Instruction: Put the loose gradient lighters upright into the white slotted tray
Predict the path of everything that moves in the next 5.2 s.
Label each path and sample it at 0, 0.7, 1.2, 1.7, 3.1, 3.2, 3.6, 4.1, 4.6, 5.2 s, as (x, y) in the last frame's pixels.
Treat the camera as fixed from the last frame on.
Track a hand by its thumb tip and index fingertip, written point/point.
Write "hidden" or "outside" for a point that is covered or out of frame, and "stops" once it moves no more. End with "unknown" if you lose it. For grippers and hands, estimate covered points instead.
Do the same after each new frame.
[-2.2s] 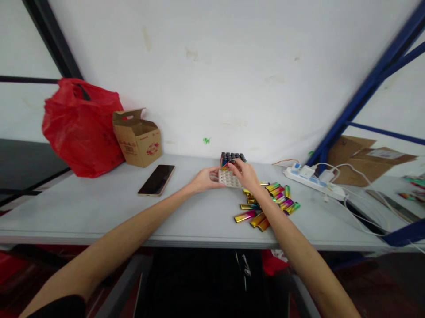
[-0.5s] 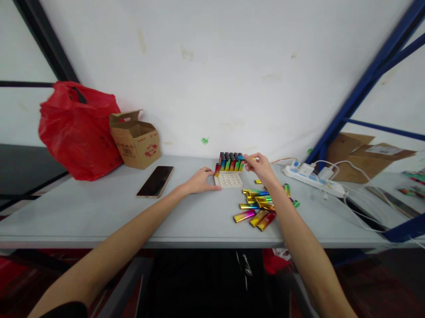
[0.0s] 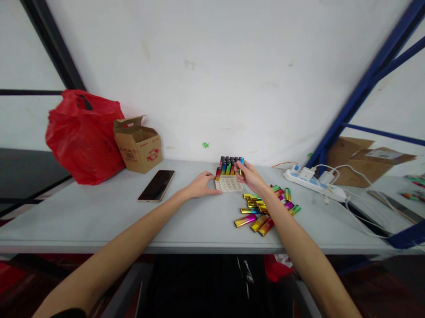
blue-gold gradient lighter: (242, 165) (238, 171) (228, 173) (221, 178) (221, 179) (221, 179) (221, 179) (221, 179) (221, 179) hidden
yellow-gold gradient lighter: (262, 186) (262, 186) (262, 186) (262, 186) (256, 176) (252, 168) (242, 170) (237, 171) (230, 173) (221, 183)
right hand: (236, 161)/(235, 166) (229, 166)/(237, 177) (226, 168)/(230, 176) (222, 177)/(225, 180) (255, 177)/(254, 177) (251, 169)/(250, 170) (238, 164)/(242, 169) unknown

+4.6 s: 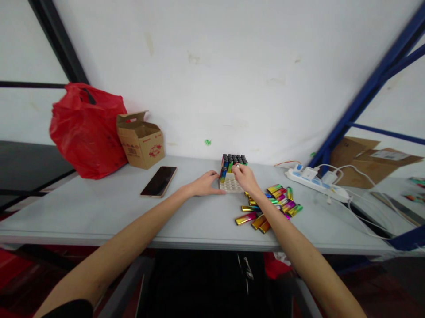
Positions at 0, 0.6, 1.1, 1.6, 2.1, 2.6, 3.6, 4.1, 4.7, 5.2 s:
yellow-gold gradient lighter: (234, 170) (226, 179) (222, 181) (223, 175) stops
red-gold gradient lighter: (265, 227) (265, 227) (265, 227) (265, 227) (265, 227) (265, 227) (263, 207) (266, 201) (269, 194) (270, 180)
magenta-gold gradient lighter: (246, 218) (246, 218) (246, 218) (246, 218) (246, 218) (246, 218) (246, 218) (241, 213) (250, 200) (250, 200)
blue-gold gradient lighter: (250, 208) (250, 208) (250, 208) (250, 208) (250, 208) (250, 208) (250, 208) (240, 203) (247, 194) (247, 194)
left hand: (226, 194)/(223, 179) (226, 194)/(223, 179) (226, 194)/(223, 180) (226, 193)/(222, 180) (225, 192)/(222, 179) (220, 188)/(216, 176) (216, 188)/(212, 174) (217, 188)/(213, 174) (213, 191)/(211, 177) (224, 193)/(221, 181)
right hand: (232, 165)/(236, 174) (223, 172)/(232, 180) (224, 178)/(228, 180) (235, 170)/(238, 175) (283, 182)/(286, 174) (257, 198)/(258, 186) (253, 187)/(255, 176) (238, 215)/(236, 198) (265, 193)/(265, 191) (263, 178)/(263, 178)

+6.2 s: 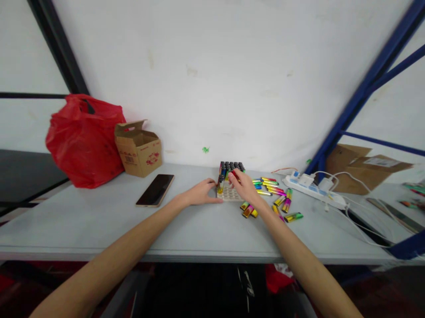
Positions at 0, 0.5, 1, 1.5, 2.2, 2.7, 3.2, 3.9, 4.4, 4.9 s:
red-gold gradient lighter: (232, 179) (222, 188) (220, 189) (220, 189) (220, 189) (220, 189) (220, 189) (220, 189) (220, 189) hidden
yellow-gold gradient lighter: hidden hidden hidden hidden hidden (253, 178) (250, 173) (239, 176) (235, 185) (223, 190)
right hand: (228, 174)/(231, 182) (221, 186)/(226, 190) (221, 188)/(229, 195) (254, 182)/(250, 179) (254, 186)/(252, 184) (254, 180)/(253, 178) (244, 169)/(249, 175) (232, 173)/(239, 184) (227, 179)/(233, 185) (225, 186)/(228, 190)

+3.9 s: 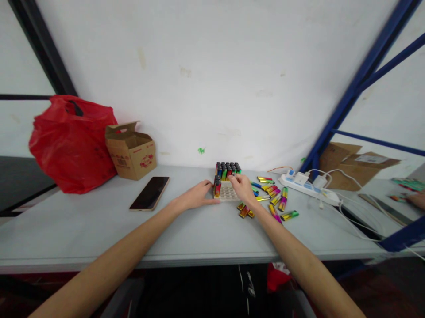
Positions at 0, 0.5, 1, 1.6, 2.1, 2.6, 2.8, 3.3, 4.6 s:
yellow-gold gradient lighter: (234, 178) (231, 188) (220, 193) (222, 193) (218, 197) stops
blue-gold gradient lighter: hidden hidden hidden hidden (255, 182) (247, 173) (248, 170) (240, 175) (227, 183)
white slotted tray: (227, 193) (227, 194) (227, 196) (228, 195) (230, 192) (227, 194) (226, 195) (228, 201) (229, 202)
left hand: (221, 202)/(217, 189) (219, 203)/(217, 190) (219, 202)/(218, 190) (219, 201)/(217, 190) (221, 202)/(218, 189) (218, 203)/(215, 189) (216, 204)/(214, 189) (217, 209)/(217, 192) (218, 210)/(218, 193)
right hand: (229, 174)/(236, 185) (224, 180)/(230, 186) (222, 188)/(225, 192) (220, 189)/(225, 193) (253, 184)/(251, 181) (244, 171)/(246, 168) (246, 165)/(246, 165) (233, 168)/(238, 181) (224, 179)/(230, 187)

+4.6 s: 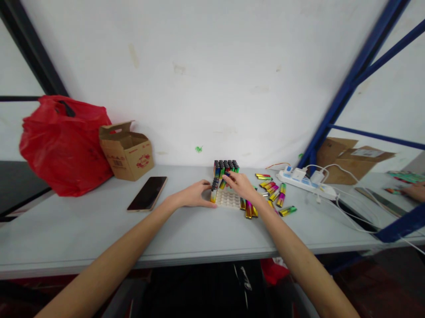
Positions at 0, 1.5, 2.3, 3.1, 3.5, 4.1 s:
blue-gold gradient lighter: hidden (252, 190) (242, 168) (233, 173) stops
right hand: (222, 177)/(228, 184) (245, 187)/(245, 185) (240, 164)/(244, 168) (227, 174)/(229, 172) (227, 169)/(234, 183) (226, 171)/(227, 176)

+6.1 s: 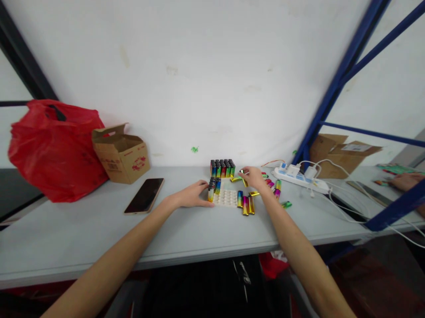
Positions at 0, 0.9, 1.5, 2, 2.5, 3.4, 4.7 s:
green-gold gradient lighter: (244, 178) (234, 172) (229, 173) (220, 188) (217, 191) stops
right hand: (240, 176)/(241, 173) (227, 167)/(231, 177) (224, 171)/(225, 176) (216, 190)/(218, 187) (216, 191)/(220, 187) (272, 164)/(273, 172) (228, 162)/(229, 163)

